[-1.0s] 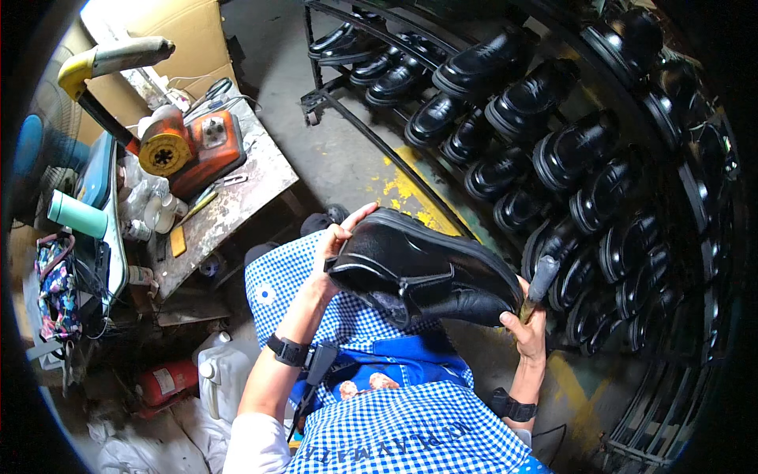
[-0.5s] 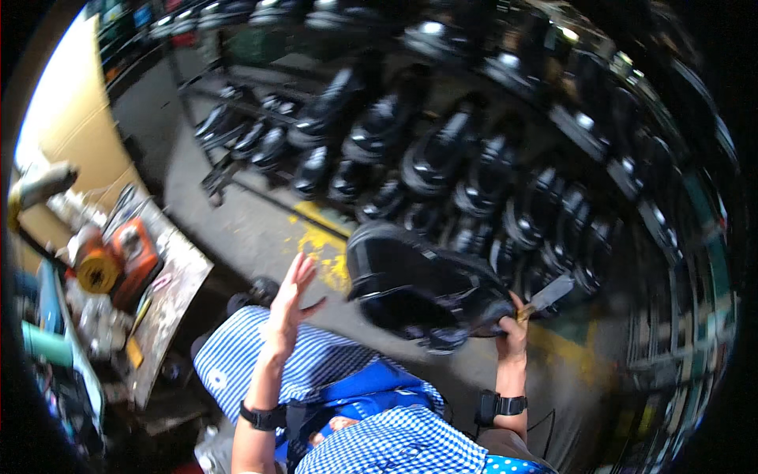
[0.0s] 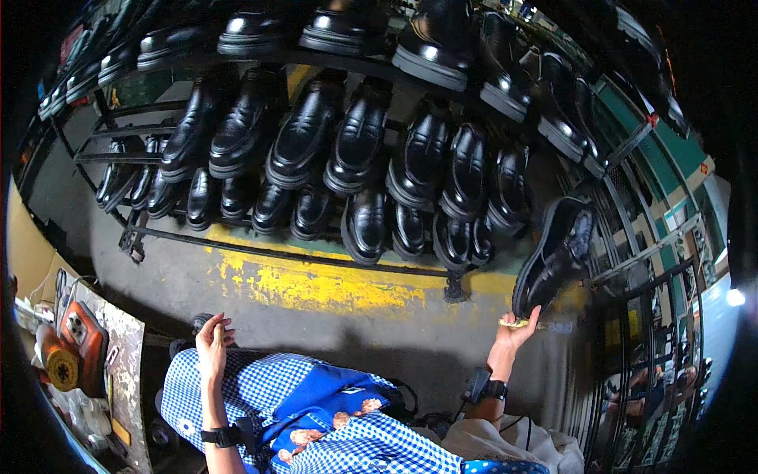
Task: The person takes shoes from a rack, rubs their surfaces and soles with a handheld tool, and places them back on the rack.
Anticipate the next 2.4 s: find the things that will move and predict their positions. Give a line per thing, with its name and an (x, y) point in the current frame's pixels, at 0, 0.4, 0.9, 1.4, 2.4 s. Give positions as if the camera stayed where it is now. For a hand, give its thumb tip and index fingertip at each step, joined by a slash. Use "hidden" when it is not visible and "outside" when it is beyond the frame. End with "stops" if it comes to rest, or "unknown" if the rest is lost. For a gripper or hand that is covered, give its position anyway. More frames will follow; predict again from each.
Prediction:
black leather loafer: (554, 256) (544, 212) (538, 190) (524, 171) (524, 171)
brush with yellowish handle: (539, 326) (562, 279) (569, 230) (544, 232) (416, 206)
left hand: (220, 322)/(223, 314) (221, 327)/(224, 320) (226, 328)/(228, 320) (228, 331)/(230, 324) (232, 334)/(234, 322)
right hand: (540, 310)/(529, 307) (539, 253)/(547, 257) (550, 213)/(545, 225) (521, 226)/(517, 226) (441, 215)/(433, 194)

